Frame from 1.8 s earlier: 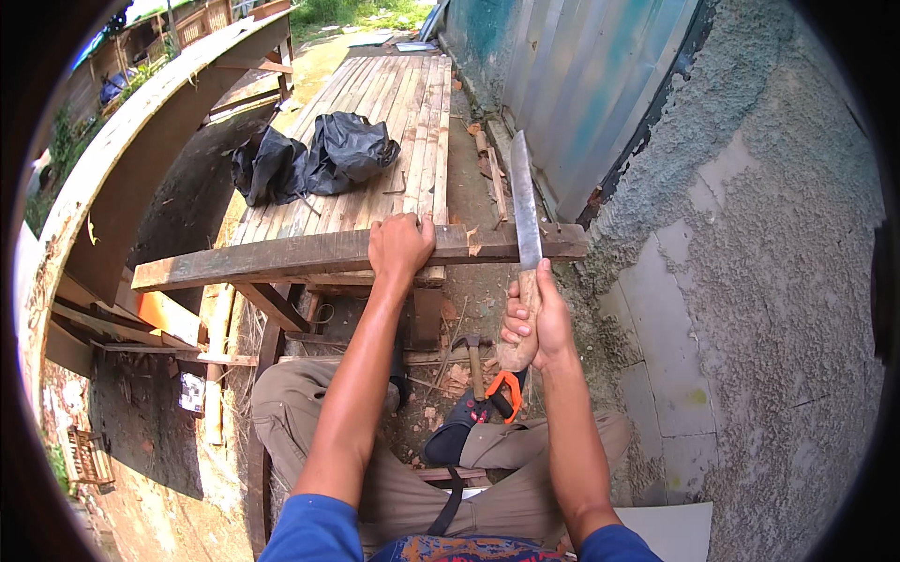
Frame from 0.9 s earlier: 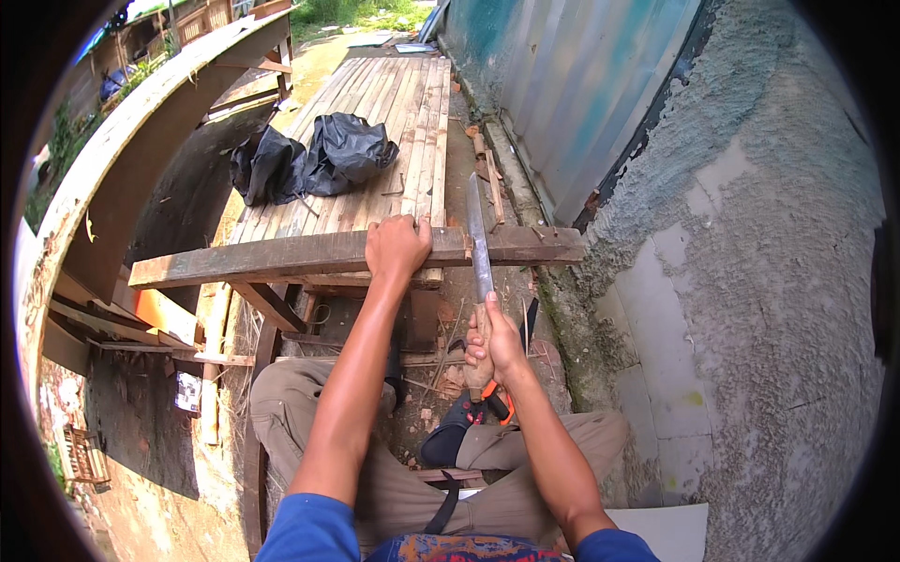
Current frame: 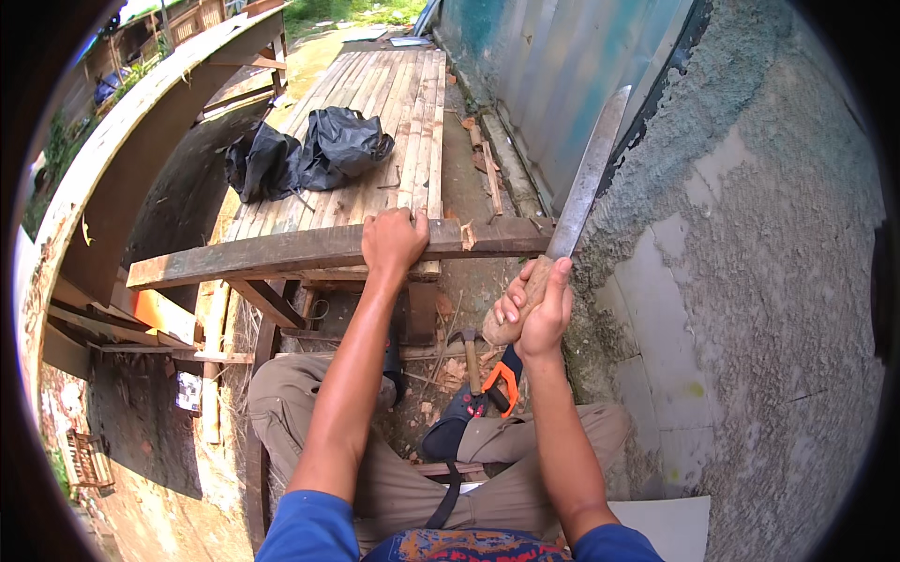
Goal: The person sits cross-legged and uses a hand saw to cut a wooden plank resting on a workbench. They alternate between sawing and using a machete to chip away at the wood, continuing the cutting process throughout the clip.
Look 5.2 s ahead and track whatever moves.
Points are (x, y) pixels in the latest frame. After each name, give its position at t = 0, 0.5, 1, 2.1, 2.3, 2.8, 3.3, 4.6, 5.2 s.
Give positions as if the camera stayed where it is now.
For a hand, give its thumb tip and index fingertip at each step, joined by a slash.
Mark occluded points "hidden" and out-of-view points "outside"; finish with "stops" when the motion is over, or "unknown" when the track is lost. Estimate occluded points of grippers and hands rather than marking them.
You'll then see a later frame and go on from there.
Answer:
machete with wooden handle: (574, 221) (577, 225) (568, 233) (540, 255) (494, 271) (490, 276) (485, 278) (547, 264) (482, 283)
right hand: (548, 263)/(508, 287) (562, 264)/(516, 282) (565, 272)/(520, 289) (522, 276)/(488, 300) (514, 276)/(484, 306) (512, 280)/(482, 314) (507, 283)/(477, 312) (522, 294)/(486, 316) (507, 295)/(478, 322)

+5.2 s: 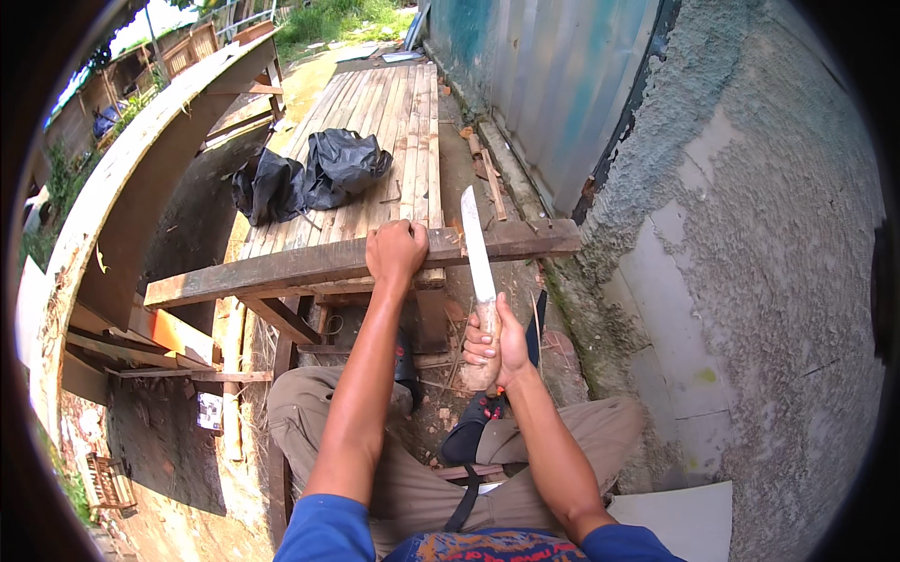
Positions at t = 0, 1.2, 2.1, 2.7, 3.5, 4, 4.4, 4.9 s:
machete with wooden handle: (484, 285) (537, 371) (478, 331) (483, 318) (513, 262) (513, 285) (506, 291) (506, 302)
left hand: (413, 223)/(405, 234) (449, 241)/(449, 231) (408, 220)/(397, 231) (410, 223)/(400, 232) (404, 211)/(398, 226) (389, 199)/(406, 231) (373, 197)/(412, 227) (365, 196)/(379, 221)
right hand: (509, 295)/(483, 323) (550, 385)/(522, 399) (497, 363)/(468, 386) (508, 337)/(476, 370) (539, 285)/(502, 311) (539, 315)/(500, 343) (531, 322)/(492, 350) (531, 329)/(491, 354)

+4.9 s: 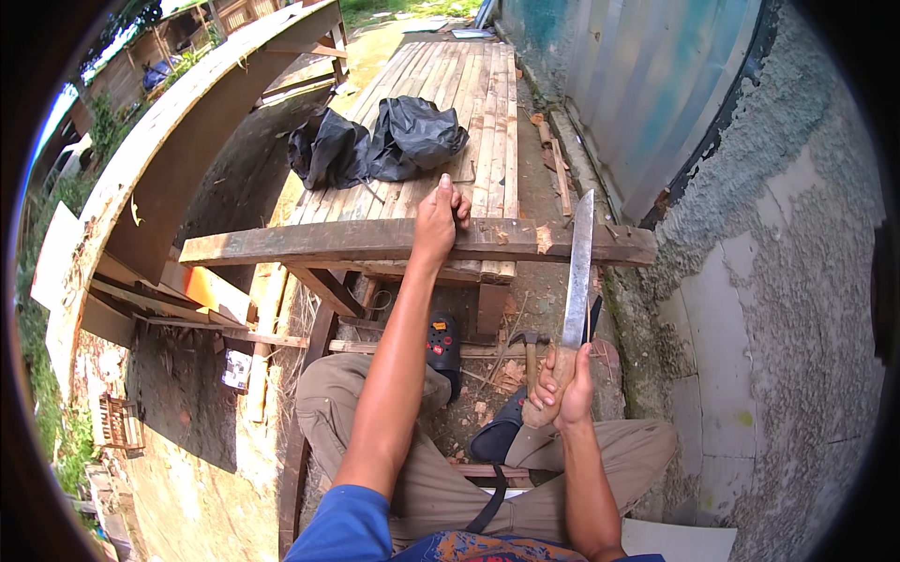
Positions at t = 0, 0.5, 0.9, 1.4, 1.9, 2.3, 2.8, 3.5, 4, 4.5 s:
machete with wooden handle: (575, 312) (566, 309) (559, 305) (552, 287) (554, 271) (553, 332) (606, 385) (600, 378) stops
hand saw with orange handle: (593, 318) (593, 318) (593, 318) (593, 318) (593, 318) (593, 318) (593, 318) (584, 361) (580, 361) (585, 355)
dark wooden plank: (418, 240) (418, 240) (420, 239) (420, 240) (421, 240) (419, 238) (422, 238) (436, 236) stops
left hand: (443, 174)/(455, 203) (444, 176)/(446, 214) (443, 180)/(447, 213) (456, 180)/(457, 214) (463, 180)/(463, 216) (468, 181)/(465, 212) (480, 198)/(470, 204) (455, 206)/(437, 212) (478, 207)/(443, 216) (493, 214)/(461, 222)
right hand: (596, 344)/(551, 364) (586, 344)/(544, 364) (576, 340)/(537, 362) (571, 310)/(535, 335) (577, 298)/(542, 323) (559, 384)/(538, 400) (590, 392)/(585, 405) (566, 391)/(576, 395) (548, 397)/(560, 384) (540, 392)/(556, 380)

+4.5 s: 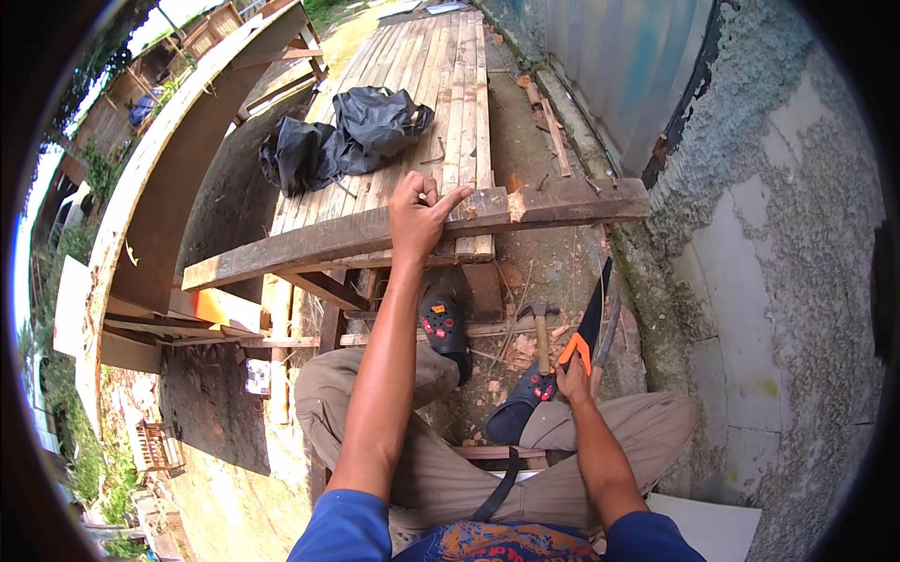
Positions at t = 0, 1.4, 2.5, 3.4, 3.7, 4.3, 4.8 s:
hand saw with orange handle: (588, 327) (404, 475) (479, 382) (521, 298) (530, 233) (516, 369) (546, 324)
dark wooden plank: (412, 223) (388, 228) (385, 231) (392, 212) (404, 220) (396, 221) (406, 232)
left hand: (463, 191)/(429, 205) (441, 188)/(443, 200) (415, 186)/(420, 213) (452, 170)/(444, 176) (458, 176)/(453, 185) (453, 186)/(446, 189) (464, 197)/(457, 202)
right hand: (555, 365)/(572, 350) (555, 442)/(562, 406) (553, 461)/(570, 402) (527, 387)/(530, 375) (531, 271)/(532, 285) (517, 419)/(528, 414) (550, 361)/(548, 375)

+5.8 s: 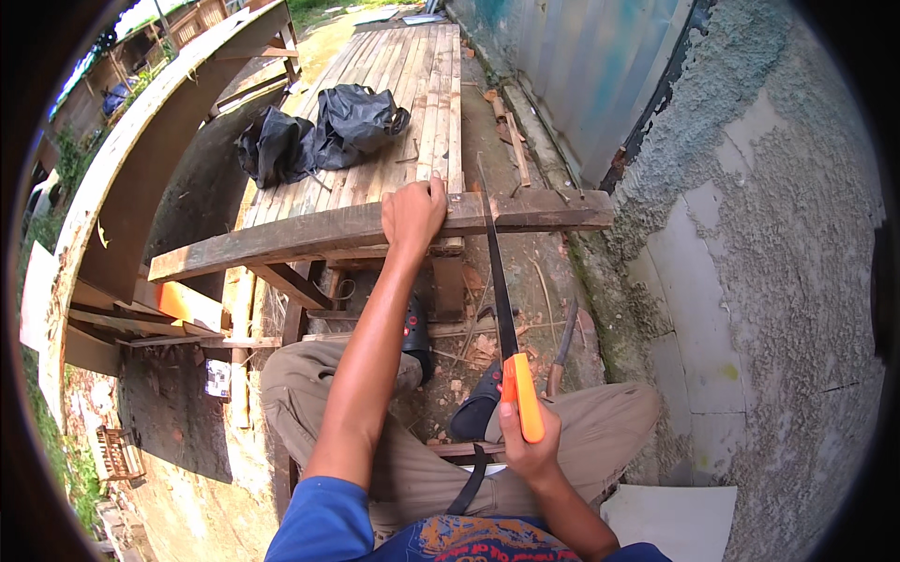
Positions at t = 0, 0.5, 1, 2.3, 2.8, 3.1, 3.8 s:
hand saw with orange handle: (503, 312) (493, 203) (499, 236) (501, 335) (504, 280) (502, 250) (503, 297)
left hand: (441, 178)/(430, 199) (441, 182)/(428, 196) (434, 185)/(427, 194) (435, 190)/(429, 199) (432, 192)/(426, 201) (430, 200)/(425, 208) (435, 180)/(424, 188)
right hand: (503, 404)/(506, 415) (487, 249)/(489, 273) (496, 295)/(498, 319) (496, 430)/(500, 441) (511, 357)/(510, 373) (512, 308)/(506, 330) (492, 403)/(503, 366)

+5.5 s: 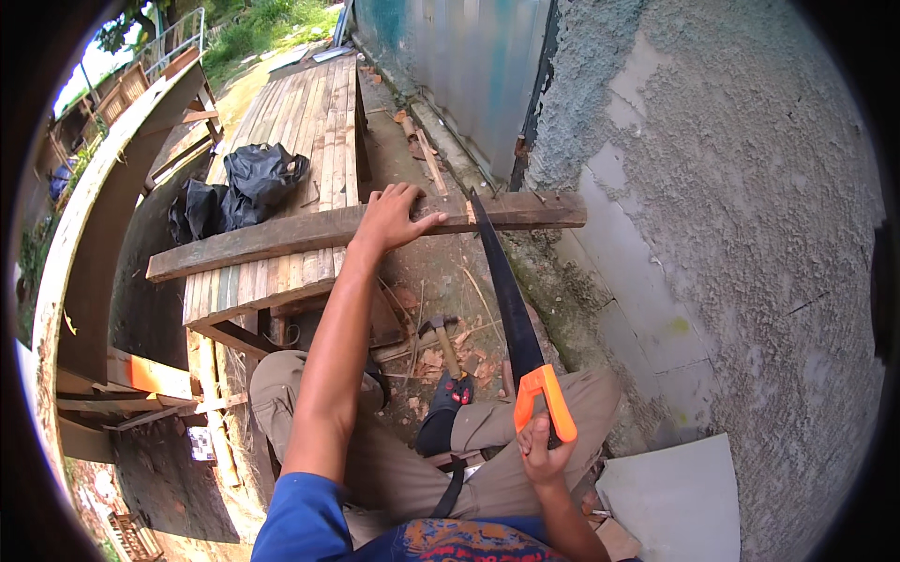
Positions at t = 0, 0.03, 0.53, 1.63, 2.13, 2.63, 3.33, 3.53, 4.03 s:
hand saw with orange handle: (519, 329) (520, 325) (558, 322) (567, 316) (575, 347) (549, 335) (477, 324) (463, 326) (471, 320)
dark wooden plank: (366, 225) (368, 222) (401, 230) (399, 227) (385, 237) (384, 240) (357, 245) (325, 247) (307, 256)
left hand: (442, 217)/(418, 195) (433, 221)/(408, 195) (486, 234)/(435, 207) (479, 243)/(439, 203) (470, 262)/(435, 222) (465, 282)/(440, 233) (382, 268)/(348, 230) (350, 265)/(315, 231) (360, 249)/(321, 225)
right hand: (540, 417)/(530, 435) (541, 415)/(532, 430) (560, 415)/(554, 424) (580, 383)/(578, 402) (591, 413)/(591, 421) (561, 418)/(560, 432) (503, 408)/(505, 418) (487, 410)/(490, 416) (483, 415)/(488, 425)

